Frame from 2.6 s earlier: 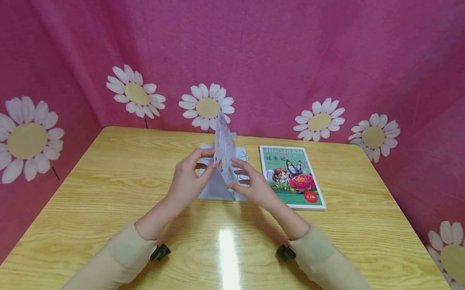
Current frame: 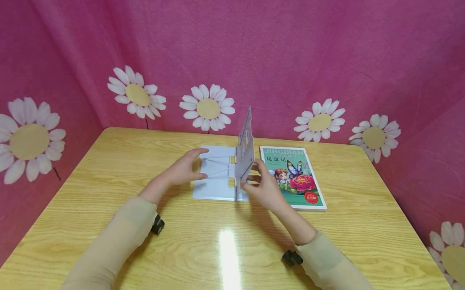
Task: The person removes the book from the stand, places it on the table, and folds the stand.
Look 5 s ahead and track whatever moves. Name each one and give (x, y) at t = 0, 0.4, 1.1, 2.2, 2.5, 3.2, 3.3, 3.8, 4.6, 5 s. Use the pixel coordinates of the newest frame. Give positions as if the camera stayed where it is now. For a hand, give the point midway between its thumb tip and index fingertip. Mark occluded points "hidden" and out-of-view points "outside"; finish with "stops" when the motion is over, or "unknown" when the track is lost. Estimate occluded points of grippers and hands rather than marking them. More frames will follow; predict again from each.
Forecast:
left hand: (212, 162) (210, 166) (210, 166) (211, 168) (211, 168) (211, 168) (211, 167) (205, 154) (224, 137) (228, 134)
right hand: (247, 170) (248, 171) (248, 171) (248, 171) (247, 170) (247, 170) (247, 170) (243, 170) (233, 170) (232, 171)

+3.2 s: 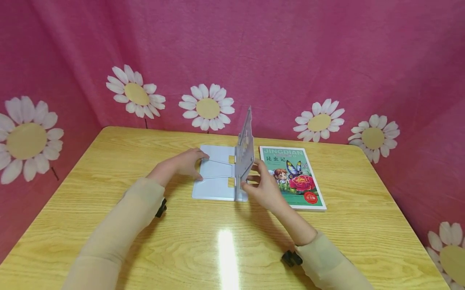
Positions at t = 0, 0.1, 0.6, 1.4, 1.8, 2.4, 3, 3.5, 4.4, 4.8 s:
lavender folding book stand with unicorn print: (235, 166) (234, 166) (232, 166) (228, 166) (225, 165) (224, 165) (221, 165) (218, 166) (213, 167) (211, 167)
left hand: (211, 168) (210, 167) (204, 154) (224, 137) (228, 134) (224, 135) (213, 138) (201, 143) (188, 152) (185, 156)
right hand: (247, 170) (246, 170) (243, 170) (233, 170) (231, 171) (230, 171) (239, 166) stops

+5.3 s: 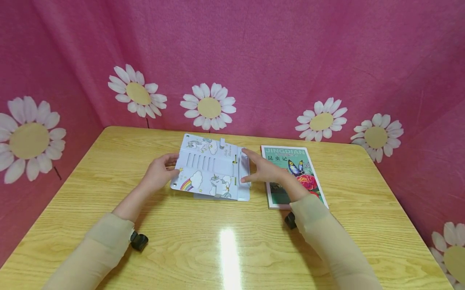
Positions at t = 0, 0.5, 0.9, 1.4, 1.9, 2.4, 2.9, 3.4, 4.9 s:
left hand: (184, 161) (184, 165) (185, 167) (185, 169) (186, 162) (204, 168) (220, 183) (224, 189) (227, 164)

